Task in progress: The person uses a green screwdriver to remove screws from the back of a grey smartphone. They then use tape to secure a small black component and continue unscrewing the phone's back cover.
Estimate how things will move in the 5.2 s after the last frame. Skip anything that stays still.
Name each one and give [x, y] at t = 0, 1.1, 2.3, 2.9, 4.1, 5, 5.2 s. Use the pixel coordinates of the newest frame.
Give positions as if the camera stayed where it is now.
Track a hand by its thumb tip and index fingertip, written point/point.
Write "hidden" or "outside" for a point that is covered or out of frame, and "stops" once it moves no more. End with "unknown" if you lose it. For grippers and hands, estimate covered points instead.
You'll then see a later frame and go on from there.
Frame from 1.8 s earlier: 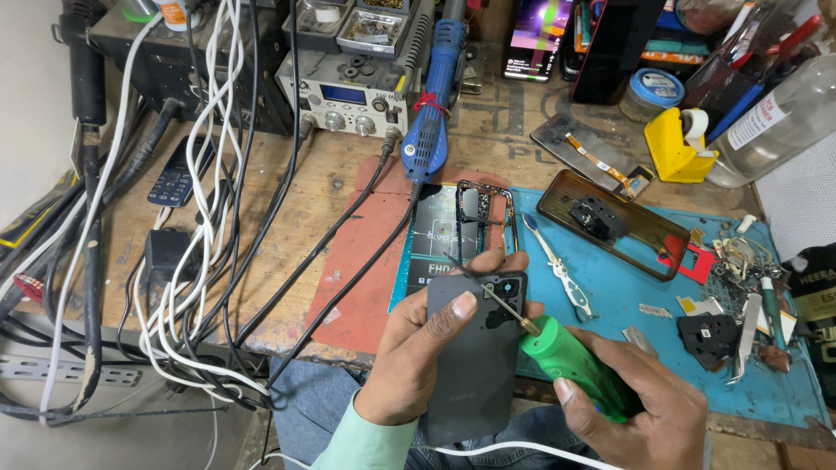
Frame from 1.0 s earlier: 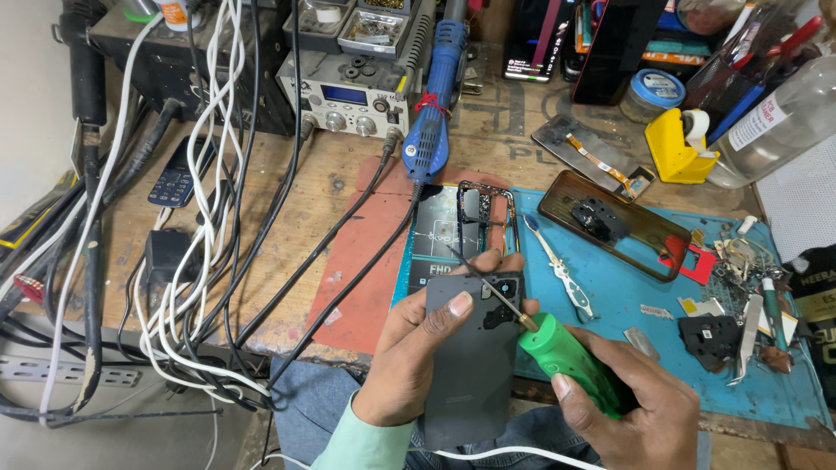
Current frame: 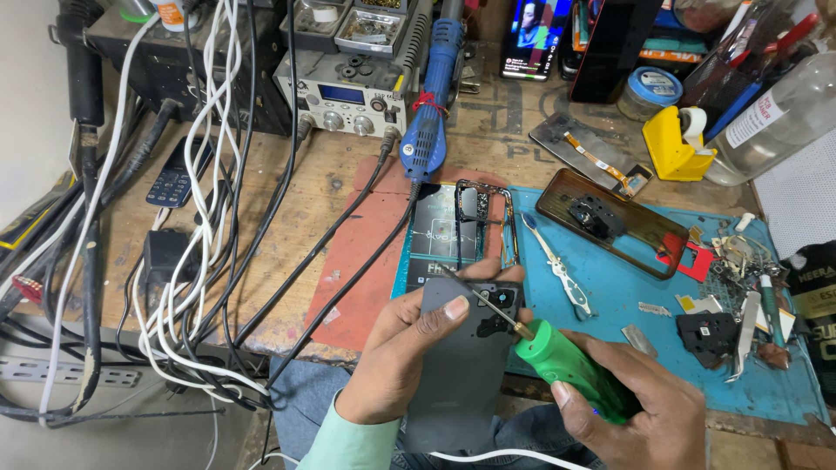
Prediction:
grey phone back cover: [460, 366] [413, 392] [437, 385] [428, 376] [470, 318] [484, 296] [508, 260]
green electric screwdriver: [572, 369] [610, 384] [600, 381] [597, 390] [572, 374] [631, 453] [587, 442]
left hand: [469, 305]/[502, 276] [405, 346]/[509, 308] [412, 326]/[498, 292] [387, 309]/[474, 266] [423, 268]/[444, 208] [476, 218]/[451, 177] [513, 234]/[472, 166]
right hand: [558, 385]/[569, 336] [593, 414]/[608, 355] [596, 400]/[597, 355] [600, 411]/[592, 361] [576, 386]/[566, 348] [642, 444]/[593, 418] [596, 456]/[582, 407]

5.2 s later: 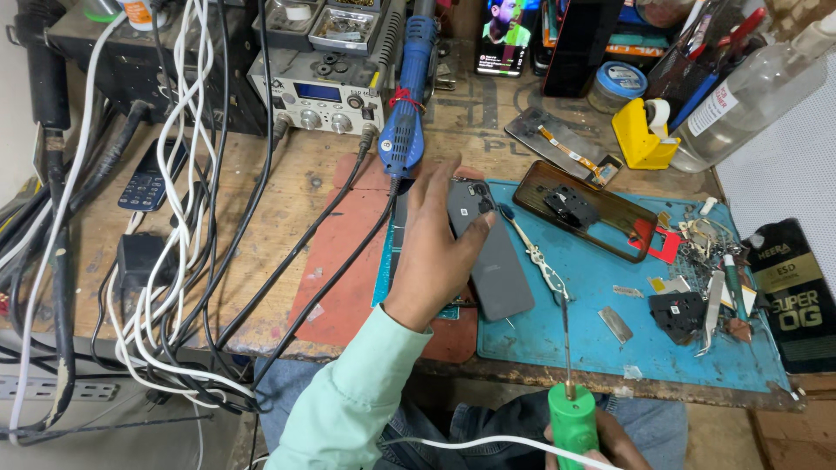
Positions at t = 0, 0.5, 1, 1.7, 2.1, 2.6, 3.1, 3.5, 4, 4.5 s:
green electric screwdriver: [573, 427] [501, 349] [410, 368] [436, 384] [441, 385] [443, 387] [444, 387] [443, 387] [446, 384] [451, 376]
small razor blade: [628, 291] [628, 291] [628, 291] [622, 292] [628, 281] [533, 228] [520, 236] [525, 234] [539, 242] [539, 238]
left hand: [493, 226]/[451, 160] [473, 282]/[498, 266] [413, 295]/[439, 265] [463, 308]/[486, 278] [469, 311]/[495, 288] [475, 314]/[503, 309] [478, 315]/[498, 334] [482, 314]/[498, 340] [482, 317]/[444, 249] [447, 319]/[438, 250]
right hand: [583, 440]/[568, 394] [509, 363]/[523, 326] [645, 313]/[654, 295] [629, 304]/[643, 299] [621, 297]/[635, 286] [540, 249]/[551, 229] [532, 256]/[538, 239] [539, 250]/[545, 236] [548, 259]/[556, 243] [557, 255]/[568, 240]

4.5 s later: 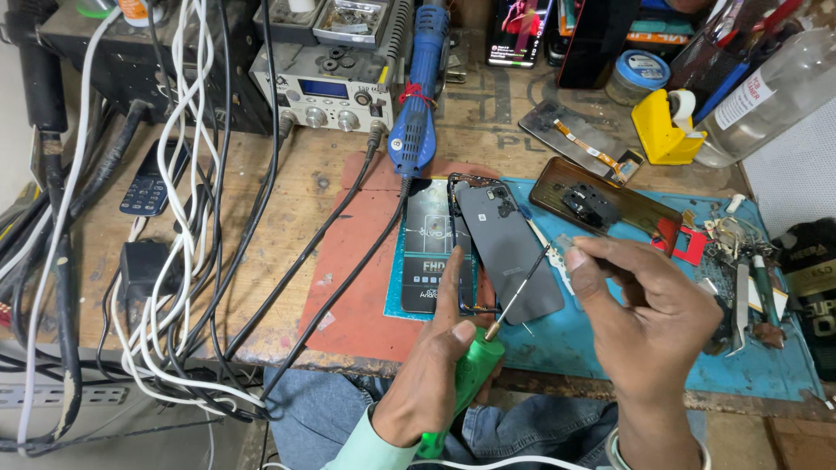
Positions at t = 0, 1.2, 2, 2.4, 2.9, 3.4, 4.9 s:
green electric screwdriver: [466, 384] [468, 382] [468, 381] [472, 382] [466, 382] [461, 394] [468, 418]
small razor blade: [560, 243] [509, 309] [505, 312] [521, 270] [516, 268] [632, 308] hidden
left hand: [462, 327]/[450, 252] [462, 333]/[451, 258] [458, 332]/[449, 253] [468, 331]/[455, 251] [461, 339]/[457, 257] [484, 347]/[480, 269] [506, 371]/[511, 351]
right hand: [576, 258]/[588, 241] [524, 318]/[529, 300] [525, 318]/[529, 294] [533, 295]/[538, 275] [529, 287]/[531, 264] [634, 312]/[642, 301] [565, 322]/[571, 317]

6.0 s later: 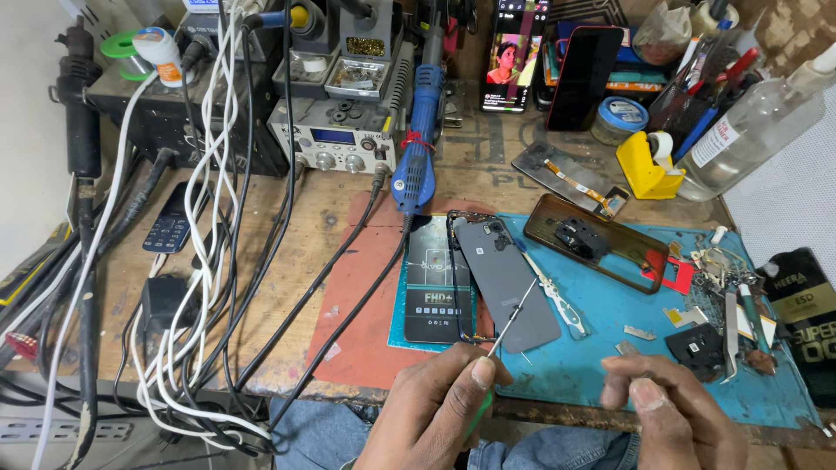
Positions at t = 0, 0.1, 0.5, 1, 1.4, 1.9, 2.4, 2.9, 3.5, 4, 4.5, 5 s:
green electric screwdriver: [473, 418] [477, 418] [488, 438] [498, 452] [497, 459] outside [451, 460] [502, 458] [471, 457] [481, 466] stops
left hand: [480, 359]/[499, 388] [486, 365]/[502, 394] [502, 385]/[507, 423] [504, 404]/[519, 427] [506, 413]/[517, 449] [520, 434]/outside [459, 401]/[470, 449] [497, 441]/outside [492, 436]/[483, 389] [477, 423]/[468, 379] [474, 418]/[465, 370] [474, 419]/[464, 361]
right hand: [646, 384]/[621, 367] [629, 383]/[602, 356] [584, 312]/[545, 308] [543, 373]/[512, 373] [559, 366]/[523, 345] [741, 340]/[690, 353] outside/[532, 440] [594, 364]/[550, 374] [550, 392]/[517, 400] [516, 392]/[487, 402] [506, 398]/[474, 414] [498, 405]/[467, 415]

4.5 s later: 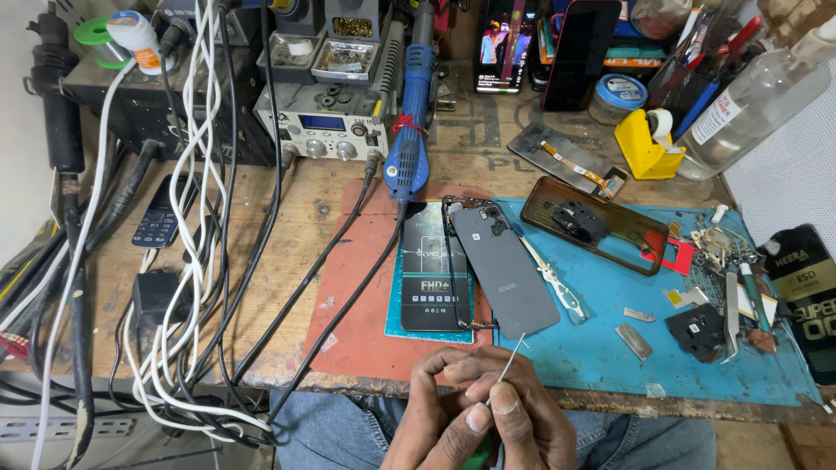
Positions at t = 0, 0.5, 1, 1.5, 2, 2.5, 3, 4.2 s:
green electric screwdriver: [481, 452] [479, 453] [501, 451] [499, 451] [483, 456] [445, 445] [482, 460] [475, 446]
left hand: [475, 404]/[465, 358] [474, 406]/[464, 348] [499, 410]/[480, 332] [529, 437]/[496, 341] [509, 426]/[465, 352] [452, 406]/[434, 343] [568, 466]/[552, 445] [529, 438]/[515, 417]
right hand: [506, 384]/[475, 400] [498, 391]/[468, 402] [532, 388]/[501, 327] [572, 409]/[521, 347] outside/[746, 345] [773, 385]/[684, 394] [693, 448]/[622, 418] [552, 424]/[531, 380]

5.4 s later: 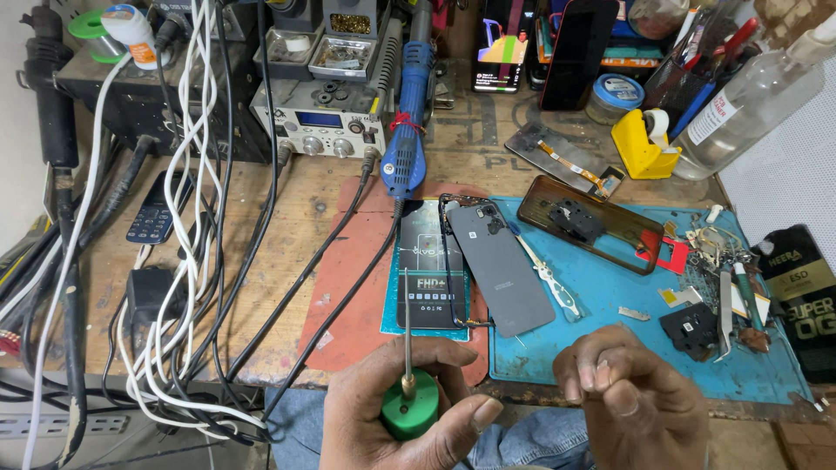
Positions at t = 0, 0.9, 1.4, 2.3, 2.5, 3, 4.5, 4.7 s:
green electric screwdriver: [410, 405] [328, 296] [340, 285] [325, 294] stops
yellow tape dispenser: [645, 145] [645, 145] [640, 143] [621, 335] [617, 338] [624, 339] [618, 316] [618, 316]
strip of white tape: hidden hidden hidden hidden hidden [629, 344] [648, 396] [652, 381]
left hand: [490, 412]/[465, 360] [358, 241]/[338, 210] [363, 266]/[344, 218] [546, 366]/[542, 288] [598, 395]/[628, 301] [608, 387]/[626, 291] [636, 403]/[663, 371] [643, 375]/[659, 356]
right hand: [628, 389]/[601, 381] [714, 233]/[761, 206] [619, 155]/[671, 160] [624, 372]/[673, 365] [632, 369]/[643, 347] [660, 340]/[636, 362] [802, 397]/[648, 414] [816, 457]/[690, 389]

